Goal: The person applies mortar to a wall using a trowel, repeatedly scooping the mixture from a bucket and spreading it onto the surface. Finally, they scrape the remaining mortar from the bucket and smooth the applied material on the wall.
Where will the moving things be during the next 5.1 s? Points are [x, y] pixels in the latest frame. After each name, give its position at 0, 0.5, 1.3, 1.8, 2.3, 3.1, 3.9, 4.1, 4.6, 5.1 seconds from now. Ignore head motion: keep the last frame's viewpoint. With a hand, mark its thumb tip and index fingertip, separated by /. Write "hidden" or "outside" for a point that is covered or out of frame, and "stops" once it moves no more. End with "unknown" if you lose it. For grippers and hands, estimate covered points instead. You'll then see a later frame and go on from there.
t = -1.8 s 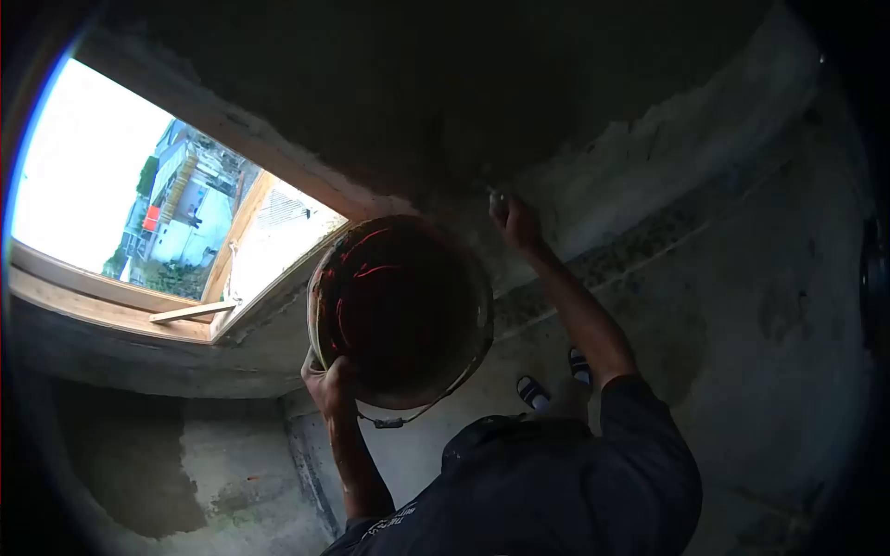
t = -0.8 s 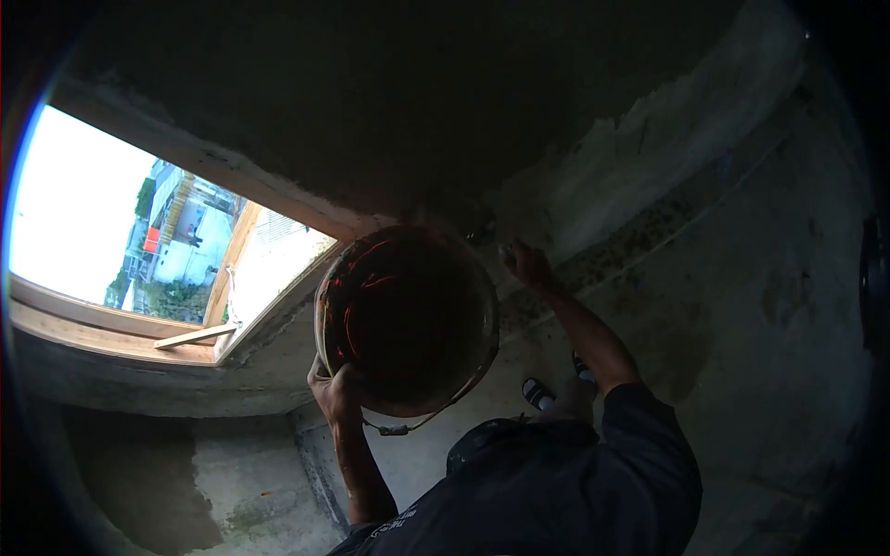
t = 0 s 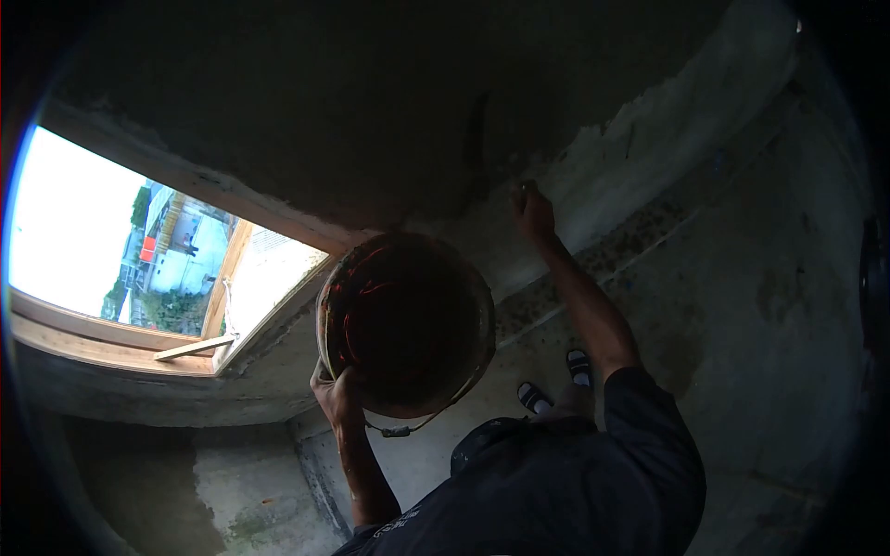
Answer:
mortar-coated orange bucket: [405, 324] [406, 320] [406, 311] [414, 303] [512, 290] [533, 299] [524, 303] [513, 294] [481, 289] [483, 284]
wooden-handled trowel: [506, 172] [488, 217] [495, 180] [538, 266] [611, 249] [613, 245] [602, 235] [618, 230] [556, 292] [511, 285]
left hand: [352, 370]/[348, 348] [356, 369]/[352, 348] [363, 362]/[353, 342] [367, 366]/[357, 344] [449, 319]/[443, 307] [462, 293]/[453, 279] [464, 318]/[460, 274] [462, 320]/[456, 273] [442, 325]/[430, 289] [439, 332]/[417, 281]
right hand: [509, 194]/[517, 192] [498, 234]/[505, 222] [504, 200]/[514, 191] [549, 281]/[539, 292] [607, 280]/[604, 277] [613, 273]/[613, 269] [607, 252]/[607, 261] [615, 247]/[629, 255] [574, 320]/[582, 297] [520, 289]/[512, 299]

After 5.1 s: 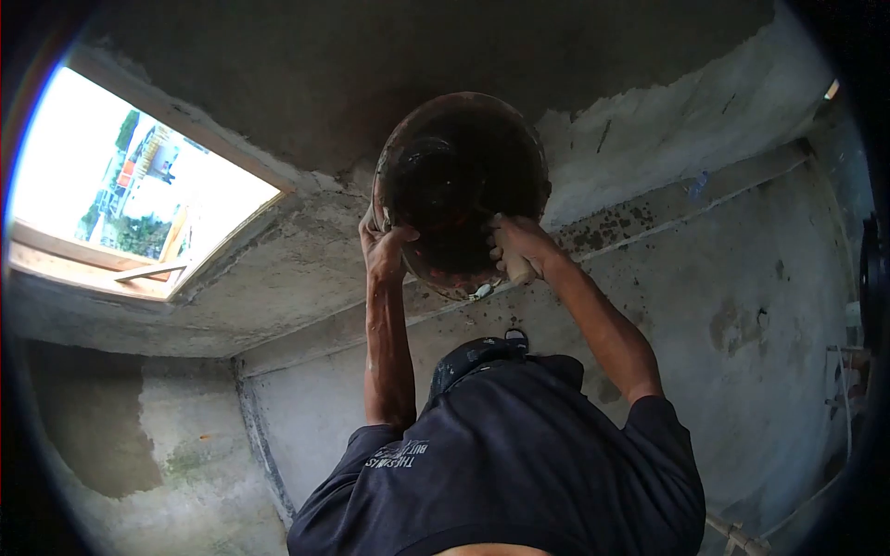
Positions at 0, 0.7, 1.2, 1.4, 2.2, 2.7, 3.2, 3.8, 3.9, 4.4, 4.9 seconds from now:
mortar-coated orange bucket: [462, 195] [474, 204] [488, 204] [493, 201] [503, 203] [487, 204] [482, 187] [482, 198] [481, 196] [488, 200] [492, 190]
wooden-handled trowel: [485, 213] [471, 233] [513, 199] [484, 214] [491, 169] [496, 212] [480, 223] [521, 208] [535, 192] [520, 142] [539, 205]
left hand: [411, 233]/[399, 182] [407, 243]/[402, 193] [415, 237]/[415, 188] [417, 228]/[417, 179] [433, 225]/[441, 171] [420, 219]/[423, 166] [423, 205]/[422, 153] [428, 203]/[430, 157] [432, 198]/[435, 158] [436, 194]/[438, 146] [431, 204]/[430, 146]
right hand: [494, 216]/[484, 227] [474, 242]/[476, 245] [520, 214]/[520, 215] [489, 249]/[493, 230] [485, 211]/[501, 208] [518, 238]/[519, 225] [488, 259]/[491, 250] [548, 227]/[544, 222] [568, 207]/[567, 199] [543, 157]/[551, 150] [560, 208]/[571, 202]

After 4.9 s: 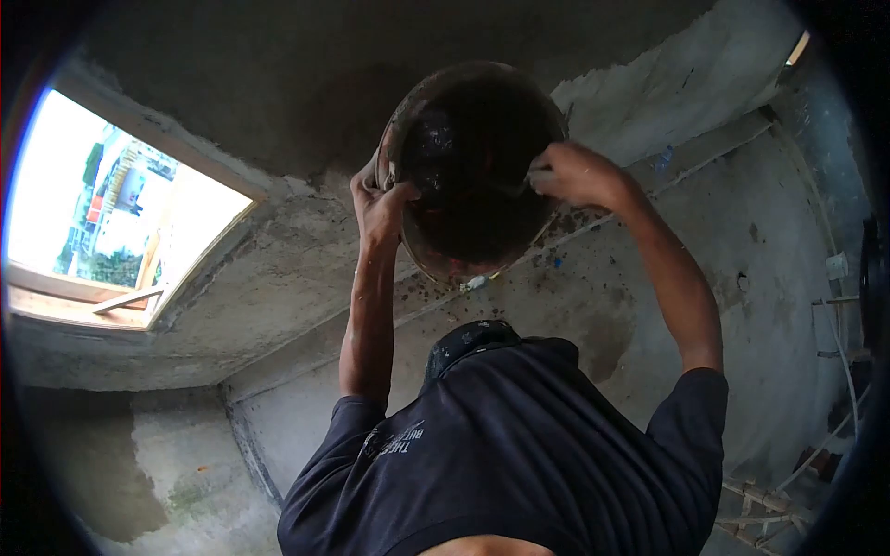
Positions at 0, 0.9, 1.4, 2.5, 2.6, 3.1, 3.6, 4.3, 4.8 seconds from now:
mortar-coated orange bucket: [471, 170] [456, 142] [453, 141] [451, 135] [449, 135] [449, 129] [444, 135] [456, 131] [448, 124]
wooden-handled trowel: [517, 182] [488, 117] [487, 145] [512, 106] [506, 111] [493, 111] [483, 147] [500, 103] [491, 139]
left hand: [412, 188]/[406, 133] [378, 174]/[375, 126] [376, 172]/[374, 123] [379, 160]/[375, 111] [375, 157]/[370, 109] [362, 159]/[361, 109] [359, 166]/[358, 112] [374, 162]/[371, 106] [361, 156]/[362, 103]
right hand: [538, 183]/[548, 177] [508, 124]/[505, 107] [514, 156]/[521, 147] [536, 146]/[563, 149] [531, 140]/[557, 145] [520, 147]/[519, 126] [530, 169]/[510, 147] [541, 145]/[527, 106] [530, 163]/[518, 134]

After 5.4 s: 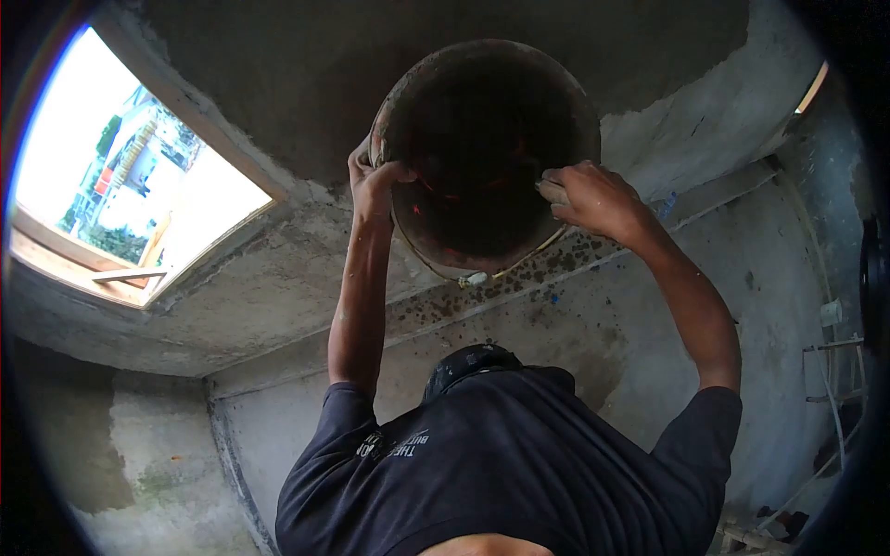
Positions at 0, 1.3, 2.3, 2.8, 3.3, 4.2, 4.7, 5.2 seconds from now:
mortar-coated orange bucket: [484, 157] [319, 200] [166, 304] [175, 234] [172, 231] [180, 233] [181, 224] [180, 222]
wooden-handled trowel: [528, 179] [396, 200] [202, 264] [209, 207] [202, 209] [191, 214] [203, 230] [203, 195]
left hand: [405, 170]/[409, 119] [261, 245]/[248, 197] [152, 340]/[135, 315] [154, 264]/[147, 240] [147, 236]/[141, 220] [149, 213]/[153, 210] [149, 207]/[152, 203] [143, 194]/[153, 197]
right hand: [561, 207]/[553, 174] [431, 224]/[430, 216] [229, 296]/[230, 274] [224, 236]/[226, 215] [211, 235]/[218, 219] [197, 240]/[203, 222] [213, 253]/[222, 249] [215, 222]/[217, 209]

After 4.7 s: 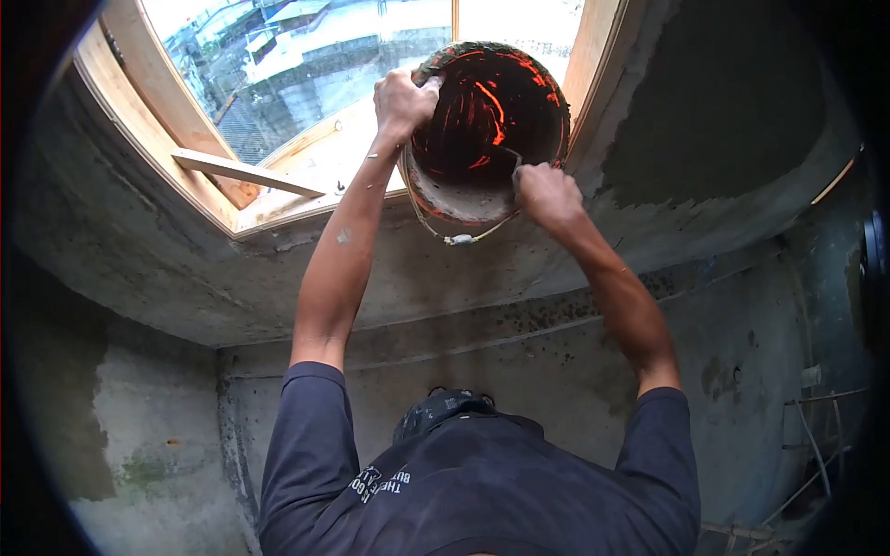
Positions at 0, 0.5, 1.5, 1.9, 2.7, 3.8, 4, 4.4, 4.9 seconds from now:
wooden-handled trowel: [512, 157] [512, 119] [494, 137] [494, 123] [509, 133] [514, 105] [508, 142] [514, 102] [512, 139]
left hand: [438, 80]/[425, 79] [451, 57]/[427, 73] [456, 53]/[434, 67] [456, 55]/[433, 69] [449, 56]/[428, 71] [465, 60]/[445, 65] [459, 60]/[438, 65] [469, 62]/[444, 72] [468, 64]/[447, 75]
right hand: [530, 190]/[531, 190] [518, 156]/[522, 144] [520, 163]/[517, 145] [509, 153]/[511, 149] [528, 159]/[527, 155] [525, 131]/[527, 131] [527, 166]/[529, 169] [527, 135]/[531, 129] [532, 168]/[532, 165]

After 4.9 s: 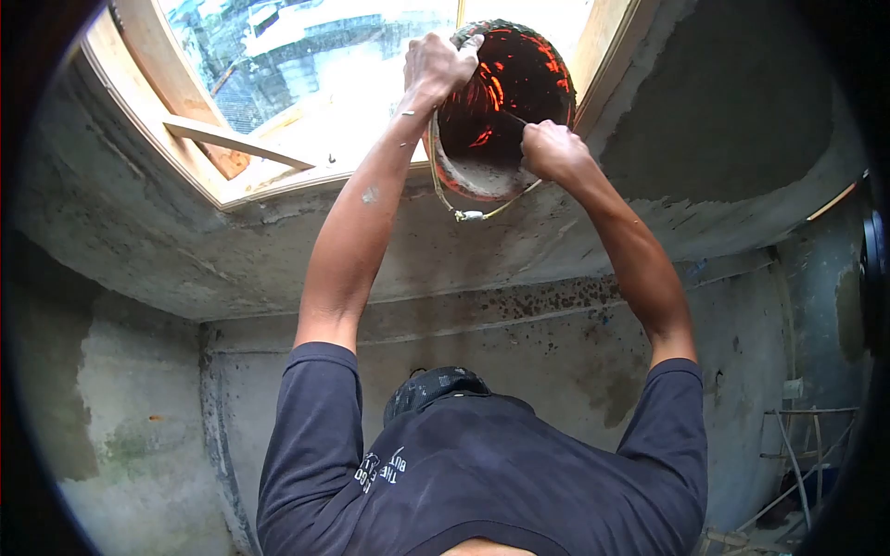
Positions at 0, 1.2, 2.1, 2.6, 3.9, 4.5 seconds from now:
mortar-coated orange bucket: [501, 110] [496, 114] [489, 116] [490, 120] [479, 105] [478, 105]
wooden-handled trowel: [517, 122] [509, 132] [509, 104] [500, 137] [522, 134] [558, 141]
left hand: [479, 42]/[456, 52] [466, 42]/[442, 52] [461, 44]/[437, 51] [462, 48]/[442, 53] [434, 41]/[412, 65] [441, 30]/[399, 16]
right hand: [535, 153]/[535, 150] [526, 168]/[528, 166] [513, 134]/[520, 134] [526, 160]/[526, 161] [542, 175]/[536, 179] [567, 213]/[557, 181]

